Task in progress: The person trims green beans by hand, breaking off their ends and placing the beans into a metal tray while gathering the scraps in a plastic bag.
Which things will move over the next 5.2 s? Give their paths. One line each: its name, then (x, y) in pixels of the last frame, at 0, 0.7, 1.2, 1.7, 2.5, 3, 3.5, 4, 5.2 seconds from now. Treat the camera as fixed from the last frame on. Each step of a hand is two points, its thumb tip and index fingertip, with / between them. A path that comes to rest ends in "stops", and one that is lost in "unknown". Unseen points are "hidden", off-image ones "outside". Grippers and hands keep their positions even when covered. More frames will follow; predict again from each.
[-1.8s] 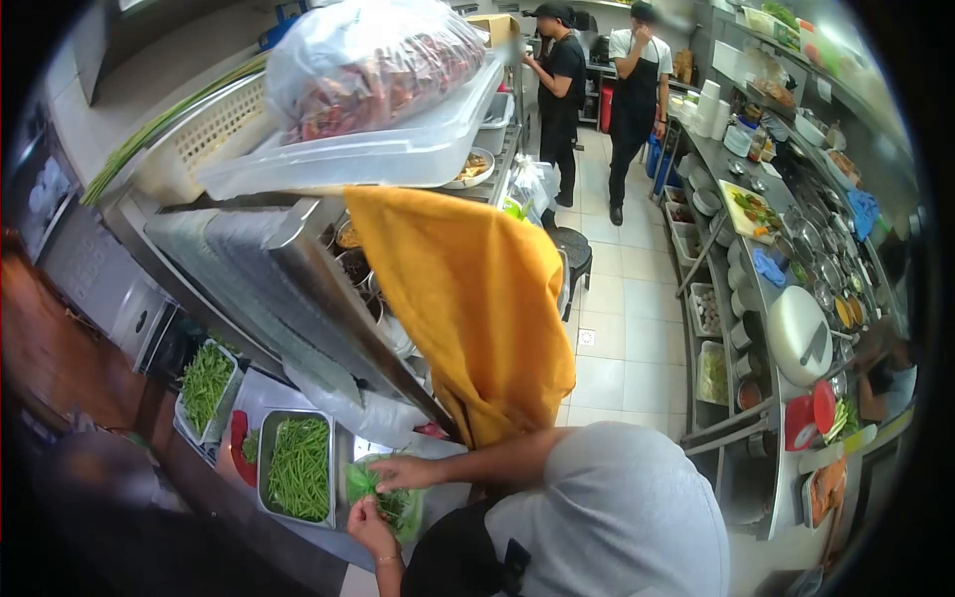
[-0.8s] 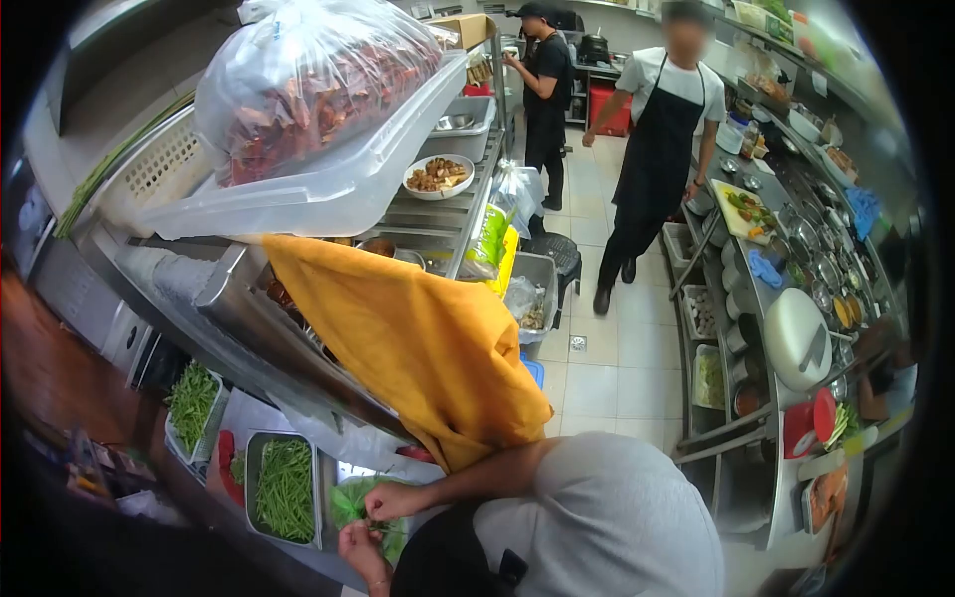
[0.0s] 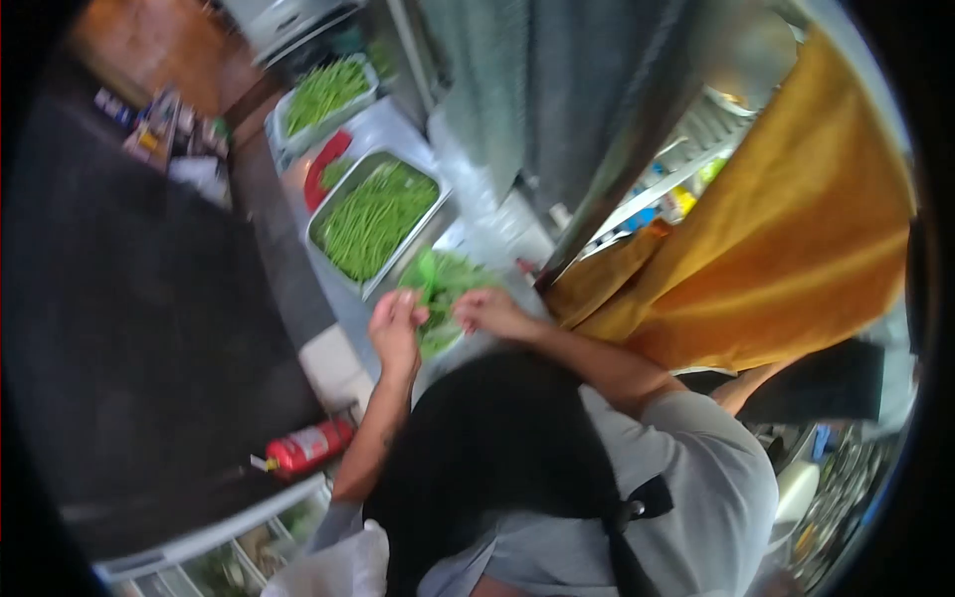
green plastic bag: (445, 294) (445, 294) (445, 291) (433, 288) (432, 305) (432, 305) (444, 298) (451, 293) (428, 311)
left hand: (405, 291)/(408, 287) (368, 217)/(368, 212) (437, 299)/(434, 291) (438, 313)/(436, 309) (418, 308)/(417, 303) (381, 261)/(380, 264) (451, 301)/(455, 296) (447, 293)/(449, 287) (441, 303)/(438, 291)
right hand: (455, 305)/(455, 311) (462, 311)/(464, 310) (467, 304)/(469, 303) (449, 307)/(451, 305) (441, 307)/(442, 306) (438, 291)/(436, 289) (482, 282)/(489, 278) (490, 264)/(495, 264) (454, 290)/(451, 286)

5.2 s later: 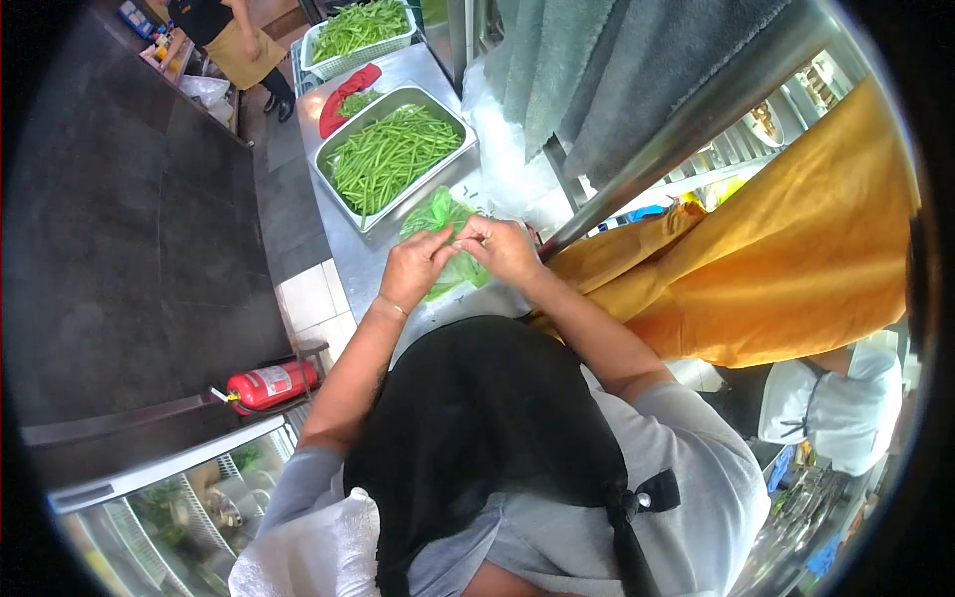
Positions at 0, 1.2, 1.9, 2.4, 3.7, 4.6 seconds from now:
single green bean: hidden (433, 264) (425, 190) hidden hidden hidden
left hand: (451, 243)/(450, 230) (419, 254)/(421, 250) (405, 160)/(394, 139) (453, 244)/(453, 235) (392, 134)/(385, 118) (437, 246)/(435, 245)
right hand: (467, 233)/(464, 228) (458, 255)/(455, 257) (458, 210)/(458, 193) (461, 228)/(464, 226) (462, 240)/(450, 235) (474, 237)/(463, 216)

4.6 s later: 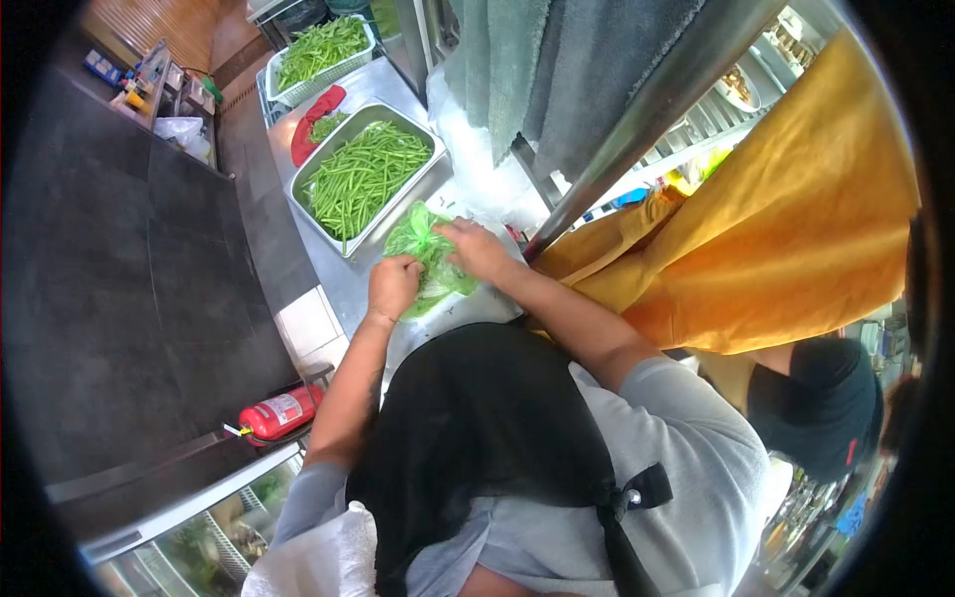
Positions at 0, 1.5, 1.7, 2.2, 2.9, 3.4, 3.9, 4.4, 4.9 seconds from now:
single green bean: hidden hidden (419, 271) (377, 268) (374, 263) (388, 254) (390, 235) hidden hidden
left hand: (418, 263)/(416, 261) (417, 271)/(421, 278) (415, 275)/(419, 282) (362, 246)/(369, 241) (355, 247)/(364, 245) (371, 233)/(378, 237) (371, 205)/(372, 203) (413, 254)/(405, 232) (388, 241)/(394, 227)
right hand: (454, 247)/(440, 228) (431, 246)/(429, 249) (424, 254)/(424, 254) (406, 271)/(407, 268) (398, 274)/(398, 266) (402, 267)/(407, 265) (427, 265)/(431, 267) (451, 222)/(460, 220) (420, 248)/(414, 244)

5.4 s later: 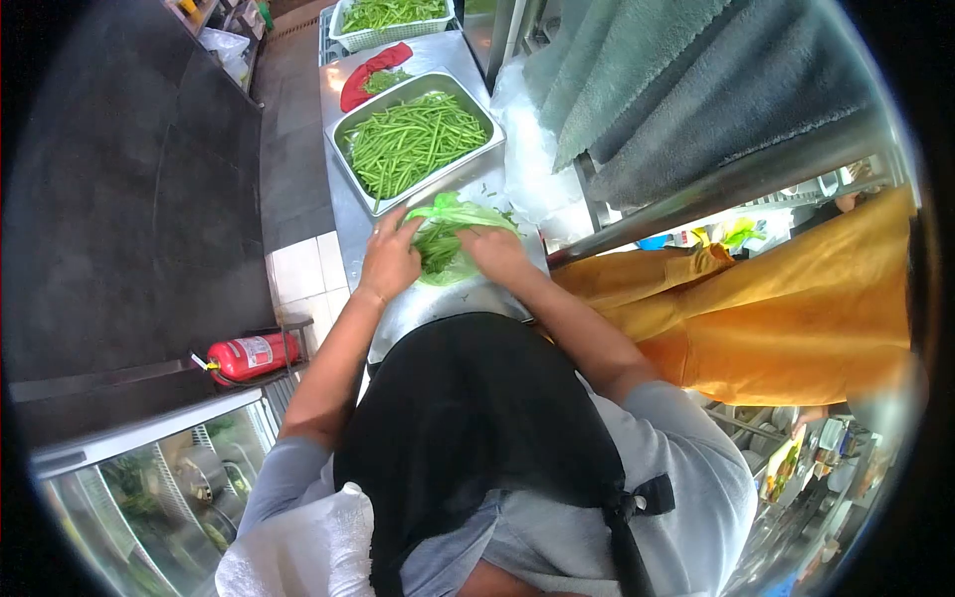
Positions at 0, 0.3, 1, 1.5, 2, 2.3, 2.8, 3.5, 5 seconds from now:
handful of green beans: hidden hidden hidden (416, 273) (354, 251) (364, 235) (448, 247) (458, 261) (464, 220)
left hand: (410, 241)/(418, 216) (455, 268)/(449, 263) (440, 287)/(450, 289) (424, 281)/(435, 288) (345, 230)/(364, 229) (350, 207)/(368, 207) (455, 252)/(463, 238) (459, 258)/(466, 248) (477, 212)/(473, 205)
right hand: (471, 243)/(464, 234) (483, 230)/(482, 224) (460, 258)/(454, 251) (459, 225)/(468, 227) (438, 298)/(432, 284) (424, 294)/(427, 303) (472, 237)/(468, 236) (475, 242)/(472, 246) (503, 201)/(505, 200)

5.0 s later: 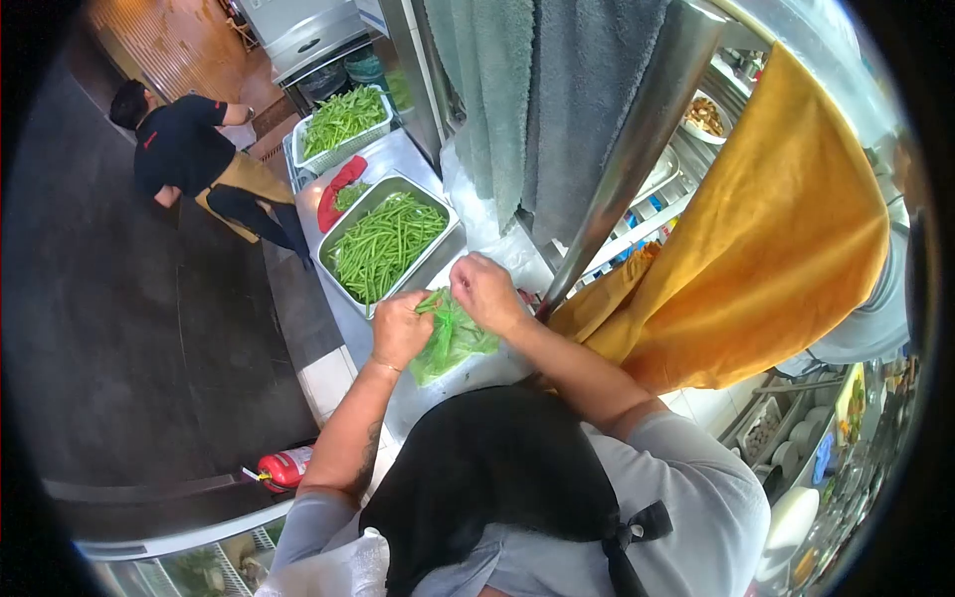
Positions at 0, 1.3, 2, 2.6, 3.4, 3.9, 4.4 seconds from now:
handful of green beans: (427, 304) (420, 325) (381, 328) (337, 245) (393, 324) (413, 328) (411, 341)
left hand: (435, 295)/(431, 289) (439, 318)/(430, 318) (392, 298)/(396, 300) (364, 234)/(354, 226) (408, 308)/(415, 316) (425, 320)/(421, 314) (431, 330)/(432, 332)
right hand: (455, 279)/(456, 278) (445, 312)/(448, 309) (428, 320)/(423, 320) (452, 338)/(451, 331) (447, 261)/(445, 264) (430, 301)/(429, 305) (447, 291)/(445, 291)

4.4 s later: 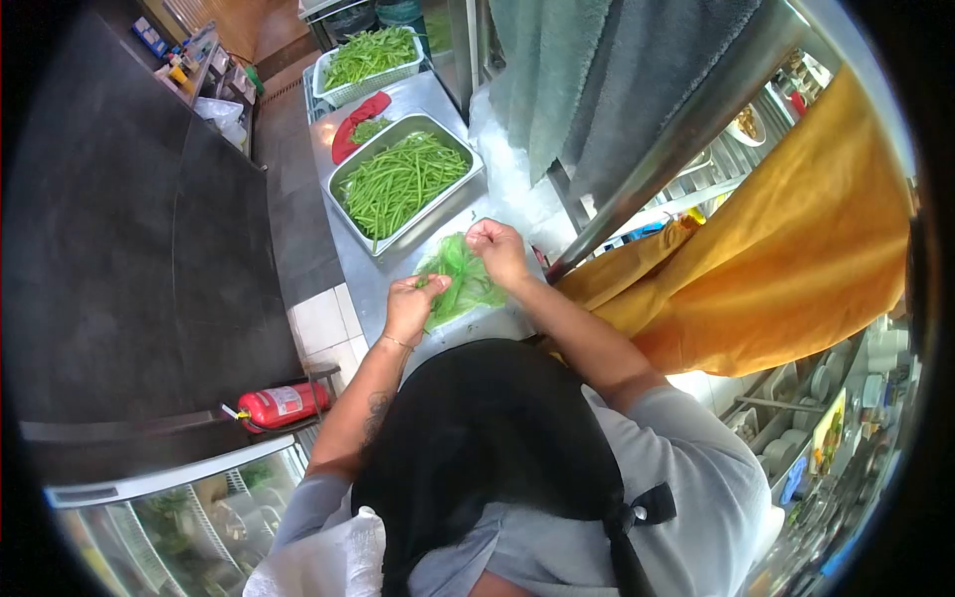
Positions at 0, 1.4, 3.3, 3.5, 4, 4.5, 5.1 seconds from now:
handful of green beans: (422, 282) (382, 296) hidden (434, 326) (431, 291) (438, 285) (371, 269)
single green bean: hidden hidden hidden hidden (458, 275) (448, 276) (417, 265)
left hand: (446, 272)/(445, 275) (383, 263)/(393, 263) (624, 286)/(626, 299) (446, 295)/(450, 307) (444, 282)/(454, 284) (442, 282)/(445, 267) (389, 242)/(382, 253)
right hand: (466, 234)/(464, 234) (429, 286)/(429, 284) outside (407, 229)/(391, 214) (464, 254)/(458, 251) (451, 265)/(451, 267) (442, 279)/(440, 281)

